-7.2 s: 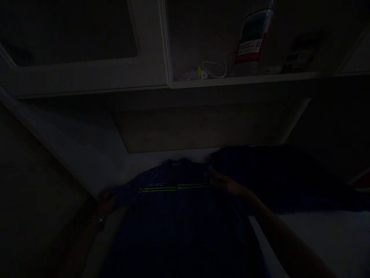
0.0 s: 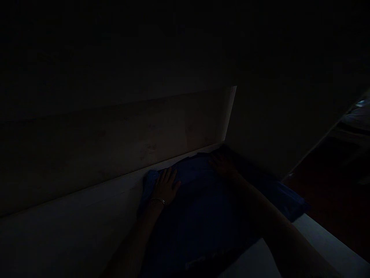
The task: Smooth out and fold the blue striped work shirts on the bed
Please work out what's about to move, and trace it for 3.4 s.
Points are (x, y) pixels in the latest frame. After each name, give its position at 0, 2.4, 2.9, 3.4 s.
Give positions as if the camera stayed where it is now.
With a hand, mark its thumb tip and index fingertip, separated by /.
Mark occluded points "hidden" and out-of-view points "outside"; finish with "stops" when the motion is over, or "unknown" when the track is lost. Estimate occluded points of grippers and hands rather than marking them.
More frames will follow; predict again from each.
blue work shirt with thin green stripes: (201, 212) (193, 228) (202, 234) outside
left hand: (179, 183)/(176, 171) outside (128, 252)/(136, 242) outside
right hand: (211, 165)/(209, 157) (239, 192)/(240, 185) (252, 191)/(251, 186) outside/(344, 261)

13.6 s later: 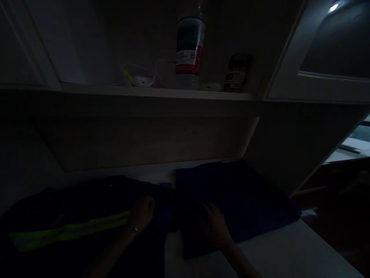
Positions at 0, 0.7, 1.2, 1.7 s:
navy work shirt with wide reflective stripe: (234, 202) (245, 206) (273, 213) (303, 270)
left hand: (152, 202)/(154, 203) (188, 183)/(184, 183) (235, 234)/(234, 230) (232, 269)/(226, 253)
right hand: (201, 215)/(198, 205) (225, 240)/(219, 238) (245, 234)/(238, 230) unknown

